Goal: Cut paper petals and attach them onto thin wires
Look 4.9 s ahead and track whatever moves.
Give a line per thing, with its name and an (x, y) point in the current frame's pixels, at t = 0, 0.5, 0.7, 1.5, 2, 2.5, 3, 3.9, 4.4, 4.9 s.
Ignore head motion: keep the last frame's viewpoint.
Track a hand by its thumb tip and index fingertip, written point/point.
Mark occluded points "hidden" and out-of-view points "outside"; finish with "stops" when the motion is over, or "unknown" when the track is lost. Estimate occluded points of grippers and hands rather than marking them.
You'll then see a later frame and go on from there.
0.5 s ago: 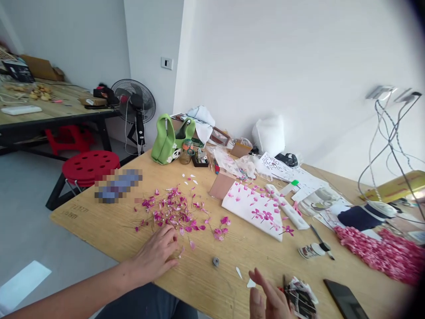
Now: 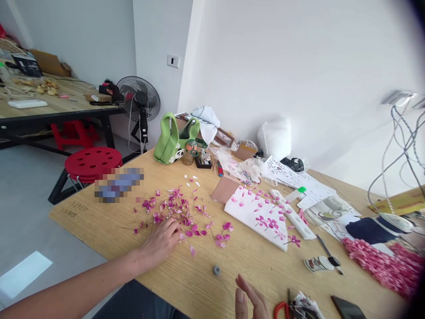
pale pink petal on wire: hidden hidden hidden hidden (195, 218) (194, 202) stops
magenta petal on wire: hidden hidden hidden hidden hidden (188, 237) (192, 231) (192, 202) (195, 204) (195, 205)
left hand: (178, 238)/(179, 243) (172, 237)/(177, 240) (172, 237)/(177, 240) (169, 232)/(176, 229) (196, 219)/(196, 222) (198, 203)/(197, 205) (197, 201)/(197, 203) stops

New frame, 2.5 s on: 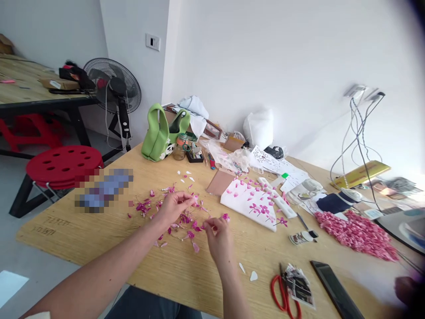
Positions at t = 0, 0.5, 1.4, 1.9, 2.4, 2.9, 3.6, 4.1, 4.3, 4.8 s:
magenta petal on wire: (191, 235) (194, 228) (192, 200) (194, 202) (194, 202) (211, 215) (204, 256) stops
left hand: (199, 200)/(197, 203) (196, 199)/(196, 199) (194, 196)/(195, 196) (196, 199)/(196, 197) (195, 198)/(195, 198) (193, 196)/(191, 195) (198, 205)/(197, 204) stops
right hand: (206, 222)/(202, 223) (199, 230)/(193, 230) (194, 197)/(193, 198) (197, 198)/(197, 195) (196, 199)/(196, 198) (214, 215)/(215, 215) (210, 234)/(205, 238) (200, 222)/(198, 221) (201, 222)/(199, 220) (201, 225)/(203, 222)

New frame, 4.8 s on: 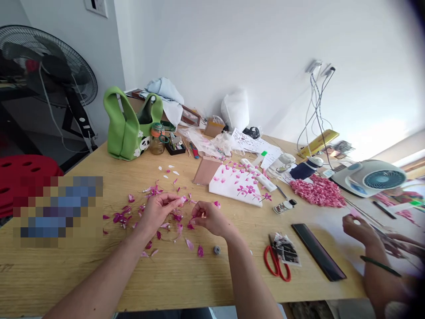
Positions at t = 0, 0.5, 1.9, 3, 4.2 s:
pale pink petal on wire: (183, 199) (185, 202) hidden hidden (191, 252)
magenta petal on wire: (191, 225) (191, 227) hidden (209, 253) (207, 254)
left hand: (184, 202)/(183, 200) (186, 205)/(185, 207) (192, 245)/(194, 251) (192, 250)/(193, 255) (201, 231)/(198, 244)
right hand: (192, 223)/(195, 219) (197, 224)/(196, 222) (225, 245)/(225, 250) (211, 256)/(208, 256) (221, 200)/(214, 195)

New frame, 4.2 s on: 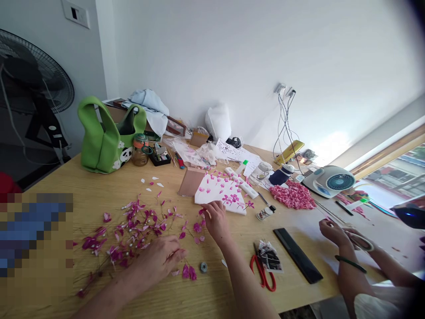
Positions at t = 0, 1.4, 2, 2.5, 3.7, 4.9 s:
bright pink petal on wire: (202, 212) (181, 232) (179, 234) (180, 226) (180, 221) (183, 225)
left hand: (186, 248)/(183, 263) (178, 228)/(182, 229) (176, 229)/(175, 233) (175, 227)/(174, 230) (175, 229)/(172, 227) (176, 230)/(174, 234)
right hand: (206, 211)/(199, 207) (192, 226)/(186, 230) (184, 230)/(181, 233) (184, 229)/(185, 218) (217, 229)/(216, 234) (200, 220)/(197, 220)

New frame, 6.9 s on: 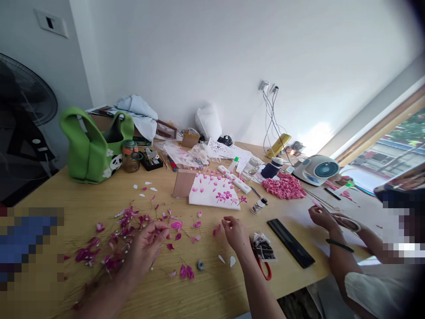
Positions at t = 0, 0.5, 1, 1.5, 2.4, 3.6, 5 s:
clear plastic bag of black items: (264, 247) (264, 247) (264, 247) (264, 247) (264, 247) hidden (235, 225)
bright pink petal on wire: (176, 225) (179, 231) (178, 238) (176, 239) (181, 236) (177, 234) (176, 232)
left hand: (170, 231)/(168, 232) (172, 236)/(175, 236) (176, 242)/(176, 247) (177, 244)/(176, 249) (177, 243)/(177, 249) (174, 243)/(173, 238) (174, 239)/(173, 236)
right hand: (221, 219)/(221, 219) (182, 230)/(186, 235) (175, 236)/(183, 239) (177, 232)/(184, 241) (175, 235)/(180, 245) (242, 238)/(240, 241) (236, 231)/(242, 229)

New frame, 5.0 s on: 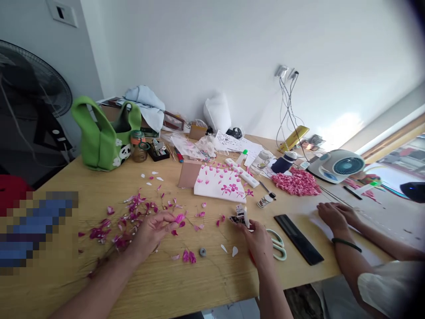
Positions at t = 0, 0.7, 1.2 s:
right hand: (241, 223)/(247, 221) (243, 228)/(239, 226) (236, 252)/(234, 248)

